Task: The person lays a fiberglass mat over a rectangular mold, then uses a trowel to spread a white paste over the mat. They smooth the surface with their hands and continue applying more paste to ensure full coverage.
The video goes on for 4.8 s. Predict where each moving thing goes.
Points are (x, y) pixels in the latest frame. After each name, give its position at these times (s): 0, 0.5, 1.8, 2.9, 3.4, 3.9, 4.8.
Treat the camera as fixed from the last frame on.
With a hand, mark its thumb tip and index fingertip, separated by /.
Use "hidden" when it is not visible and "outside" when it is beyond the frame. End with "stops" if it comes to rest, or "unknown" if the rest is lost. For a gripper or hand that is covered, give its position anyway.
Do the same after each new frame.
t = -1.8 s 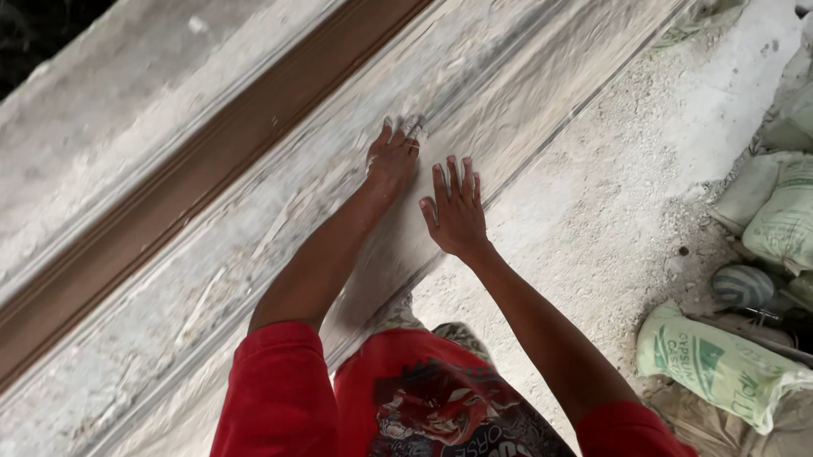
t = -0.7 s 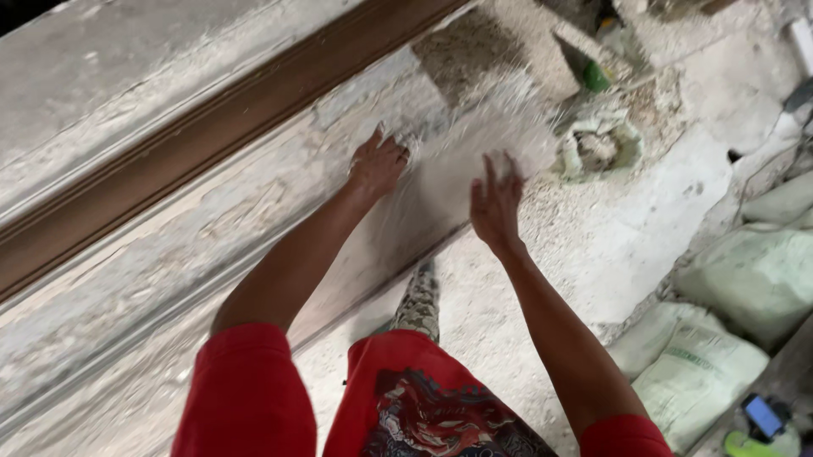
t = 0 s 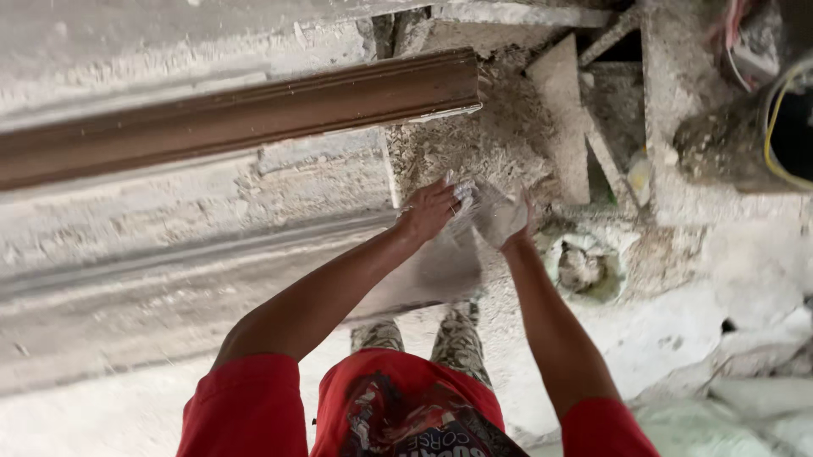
left hand: (434, 210)/(460, 198) (452, 217)/(480, 196) (281, 253)/(272, 247) (483, 217)/(479, 207) (445, 230)/(438, 229) (456, 253)/(436, 239) (472, 265)/(470, 257)
right hand: (527, 172)/(481, 173) (517, 161)/(509, 167) (401, 257)/(397, 219) (487, 214)/(480, 216) (458, 228)/(441, 205) (454, 230)/(444, 209) (497, 247)/(489, 243)

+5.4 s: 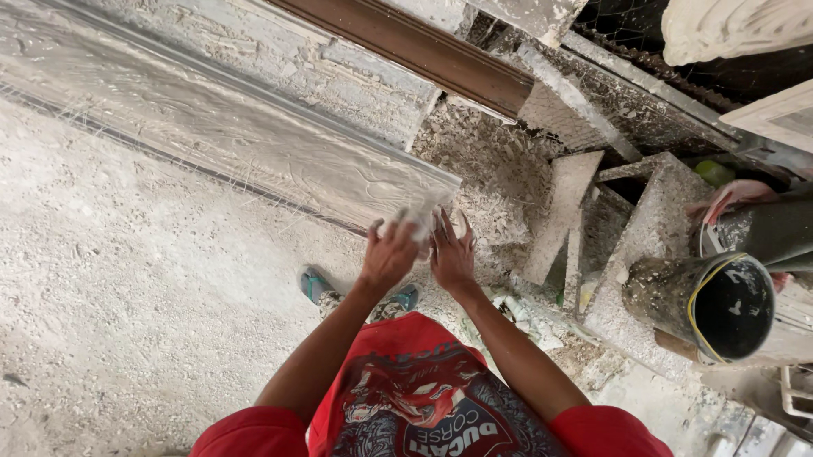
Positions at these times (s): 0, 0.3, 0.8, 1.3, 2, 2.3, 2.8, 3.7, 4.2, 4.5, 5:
left hand: (419, 243)/(414, 240) (423, 256)/(420, 241) (418, 279)/(421, 268) (397, 270)/(387, 249) (258, 199)/(250, 182) (166, 152)/(168, 143) (159, 155)/(163, 144) outside outside outside outside
right hand: (432, 240)/(433, 208) (437, 244)/(430, 210) (438, 245)/(423, 215) (391, 243)/(386, 208) (246, 177)/(224, 139) (146, 134)/(114, 91) (179, 143)/(169, 96) outside outside outside outside

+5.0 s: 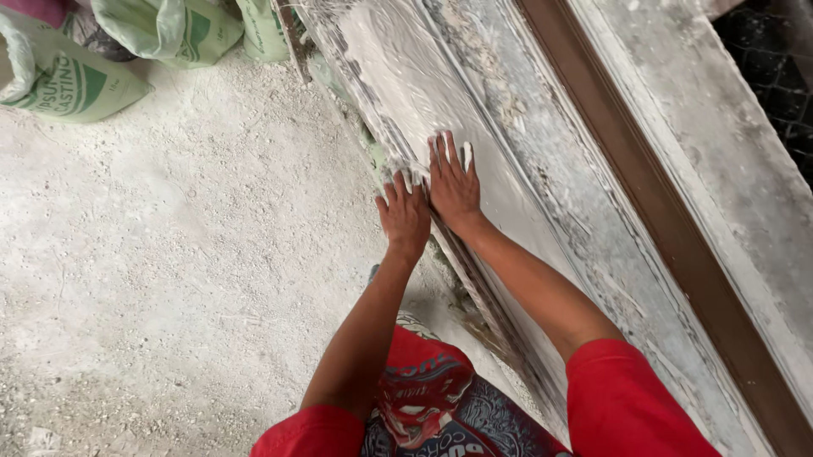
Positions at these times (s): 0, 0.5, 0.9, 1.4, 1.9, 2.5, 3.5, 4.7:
left hand: (422, 195)/(417, 176) (367, 108)/(363, 94) (366, 25)/(363, 19) (384, 18)/(382, 3) (424, 104)/(429, 85) (505, 309)/(515, 288) outside outside
right hand: (420, 168)/(428, 125) (365, 77)/(369, 28) (371, 40)/outside (399, 36)/(438, 28) (475, 176)/(507, 159) (577, 346)/(608, 328) outside outside

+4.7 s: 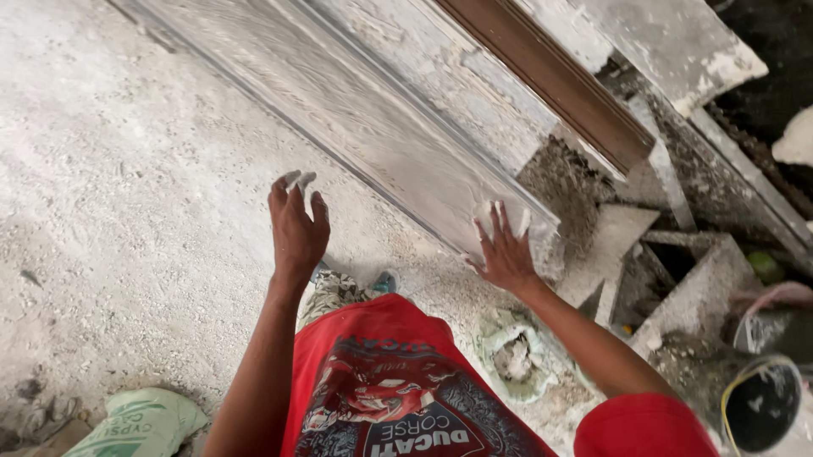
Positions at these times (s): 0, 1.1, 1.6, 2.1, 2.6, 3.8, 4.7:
left hand: (316, 196)/(310, 175) (25, 89)/outside outside outside outside outside outside
right hand: (464, 259)/(477, 215) (179, 7)/outside outside outside outside outside outside

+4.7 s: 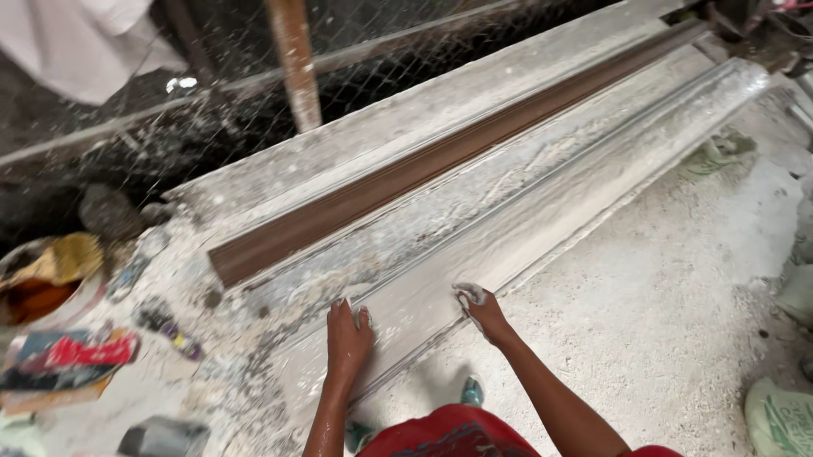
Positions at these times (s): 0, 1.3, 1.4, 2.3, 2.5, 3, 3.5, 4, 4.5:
thin string loop: hidden hidden hidden outside outside (525, 22) (526, 241) (455, 337) (379, 375)
left hand: (364, 310)/(345, 302) outside outside outside outside (551, 35)/(541, 30) (552, 253)/(547, 262) (474, 360)/(455, 356) (372, 389)/(365, 385)
right hand: (457, 295)/(451, 281) (581, 158)/(575, 149) (579, 150)/(573, 144) (566, 100)/(556, 99) (565, 99)/(555, 99) (556, 133)/(547, 133) (517, 225)/(504, 225) (456, 318)/(440, 309) (387, 365)/(377, 360)

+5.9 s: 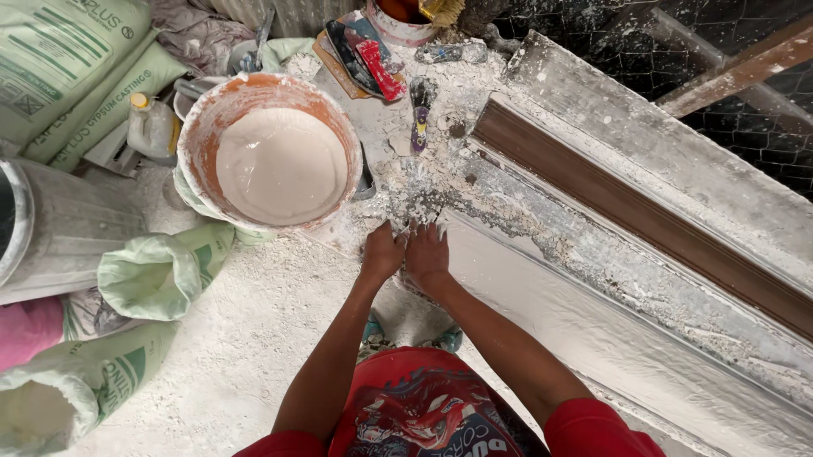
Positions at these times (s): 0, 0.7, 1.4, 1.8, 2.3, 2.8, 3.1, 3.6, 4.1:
thin string loop: (434, 218) (427, 237) (429, 232) (433, 227) stops
left hand: (407, 228)/(398, 223) (411, 237)/(402, 233) (410, 287)/(413, 279) (438, 283)/(436, 263) (442, 279)/(433, 270) (453, 278)/(442, 264) (437, 274)/(430, 259) (444, 269)/(435, 251) (437, 273)/(427, 261)
right hand: (407, 248)/(410, 221) (449, 236)/(451, 230) (437, 251)/(448, 245) (441, 253)/(455, 251) (508, 302)/(507, 296) (456, 243)/(459, 235) (445, 227)/(454, 227) (445, 223)/(449, 216) (445, 224)/(448, 222)

